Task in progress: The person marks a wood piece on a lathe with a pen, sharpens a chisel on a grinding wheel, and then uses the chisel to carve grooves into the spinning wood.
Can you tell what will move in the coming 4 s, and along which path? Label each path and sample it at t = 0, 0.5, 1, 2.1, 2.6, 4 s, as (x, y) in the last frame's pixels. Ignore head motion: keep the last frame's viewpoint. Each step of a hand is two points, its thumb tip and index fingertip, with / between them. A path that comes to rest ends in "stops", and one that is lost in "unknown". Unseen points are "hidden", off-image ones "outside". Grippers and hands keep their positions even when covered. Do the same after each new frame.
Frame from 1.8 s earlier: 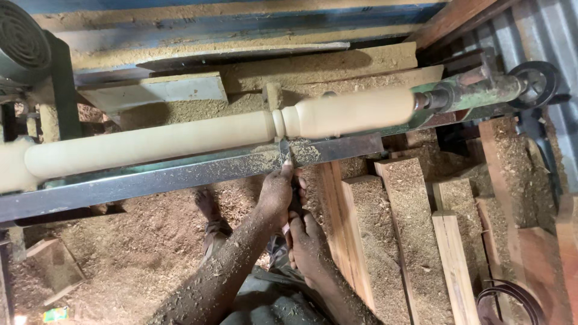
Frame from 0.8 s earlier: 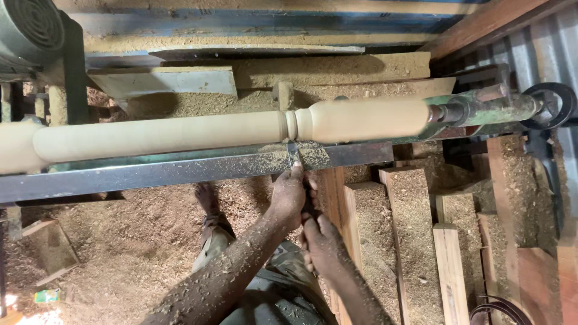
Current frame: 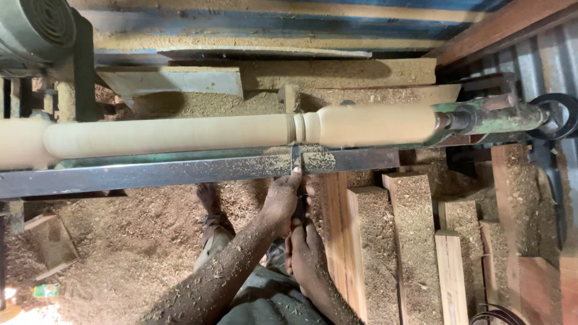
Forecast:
right hand: (296, 224)/(289, 233) (299, 220)/(289, 230) (298, 218)/(289, 229) (305, 222)/(296, 231) (304, 223)/(300, 232) (310, 231)/(311, 234)

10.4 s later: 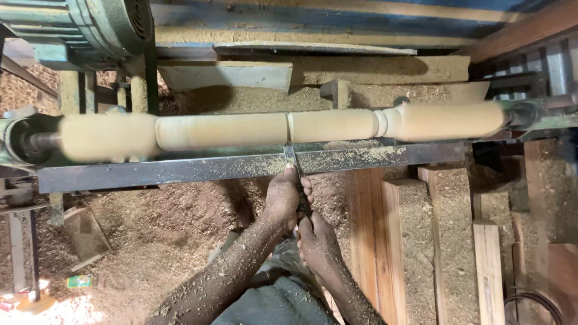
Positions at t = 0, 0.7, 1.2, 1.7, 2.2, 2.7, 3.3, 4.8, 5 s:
right hand: (302, 219)/(298, 229) (304, 219)/(297, 228) (304, 222)/(298, 230) (298, 216)/(289, 223) (295, 212)/(288, 220) (299, 217)/(292, 222) (308, 219)/(302, 225) (310, 222)/(302, 226) (300, 218)/(295, 224)

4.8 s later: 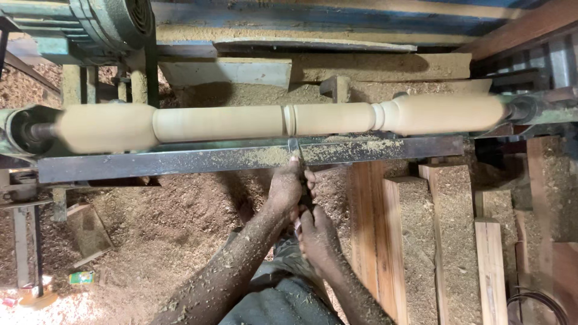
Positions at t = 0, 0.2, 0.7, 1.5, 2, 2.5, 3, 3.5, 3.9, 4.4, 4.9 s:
dark-handled steel turning chisel: (304, 194) (298, 194) (302, 193) (309, 185) (300, 190) (303, 190) (301, 191) (287, 195) stops
left hand: (292, 159)/(308, 173) (291, 161)/(306, 173) (294, 161)/(308, 175) (293, 155)/(308, 168) (290, 157)/(305, 172) (291, 158)/(305, 167) (290, 154)/(304, 162) (276, 163)/(293, 168) stops
right hand: (305, 215)/(297, 219) (295, 211)/(289, 217) (299, 215)/(294, 218) (310, 203)/(306, 210) (297, 210)/(290, 215) (303, 210)/(297, 216) (299, 208)/(292, 216) (288, 216)/(282, 220) (283, 216)/(277, 221) stops

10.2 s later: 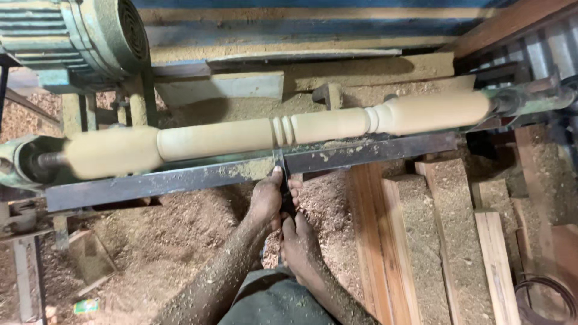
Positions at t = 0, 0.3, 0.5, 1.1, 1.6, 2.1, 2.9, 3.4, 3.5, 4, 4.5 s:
dark-handled steel turning chisel: (286, 201) (286, 200) (286, 202) (286, 210) (248, 246) (237, 241) (212, 224) (210, 223) (209, 223) (212, 222) (222, 219)
left hand: (273, 172)/(290, 180) (274, 173)/(288, 178) (274, 170)/(289, 180) (272, 174)/(287, 175) (216, 249)/(247, 250) (185, 249)/(204, 247) (198, 186)/(213, 199) (197, 186)/(211, 201) (197, 184)/(212, 201) (202, 186)/(215, 196) (202, 180)/(220, 192)
right hand: (287, 220)/(279, 226) (287, 220)/(282, 228) (287, 225)/(278, 229) (286, 222)/(280, 229) (257, 257)/(262, 230) (238, 247)/(237, 258) (210, 241)/(201, 252) (209, 240)/(199, 250) (207, 238)/(197, 248) (208, 240)/(199, 248) (222, 230)/(217, 245)

